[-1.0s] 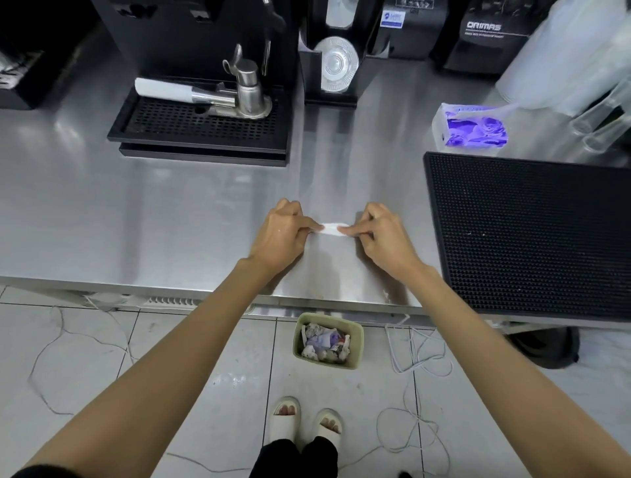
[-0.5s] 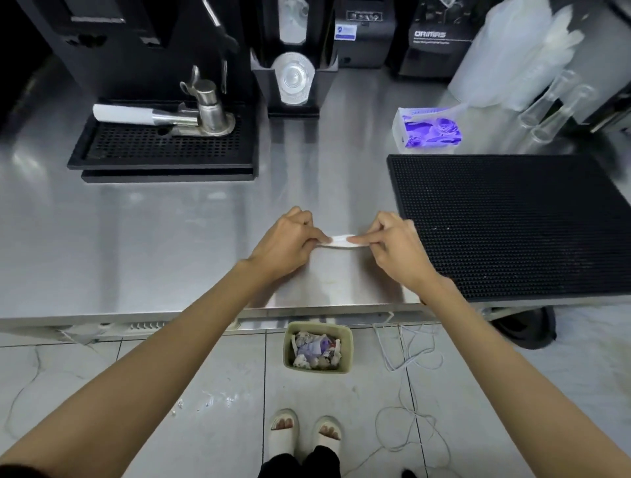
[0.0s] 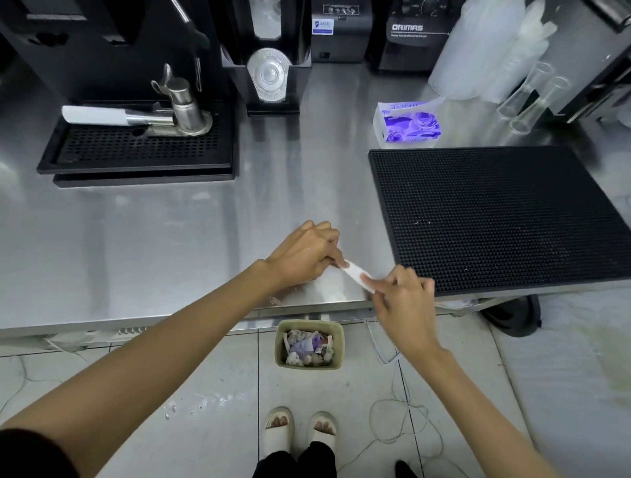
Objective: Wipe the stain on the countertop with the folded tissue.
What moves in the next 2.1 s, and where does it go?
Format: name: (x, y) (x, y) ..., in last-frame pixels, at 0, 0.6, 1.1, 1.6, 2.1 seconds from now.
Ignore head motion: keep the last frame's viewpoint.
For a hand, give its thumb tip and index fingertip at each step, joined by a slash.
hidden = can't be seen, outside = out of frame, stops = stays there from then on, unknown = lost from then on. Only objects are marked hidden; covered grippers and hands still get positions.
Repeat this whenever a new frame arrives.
folded white tissue: (357, 274) (266, 245) (274, 282) (313, 312) (332, 335)
left hand: (333, 255)/(349, 256) (238, 245)/(253, 240) (249, 297)/(263, 288) (284, 330)/(303, 319) (305, 339)/(315, 331)
right hand: (379, 297)/(366, 281) (295, 237)/(274, 237) (296, 267)/(277, 269) (341, 305)/(320, 302) (357, 335)/(345, 324)

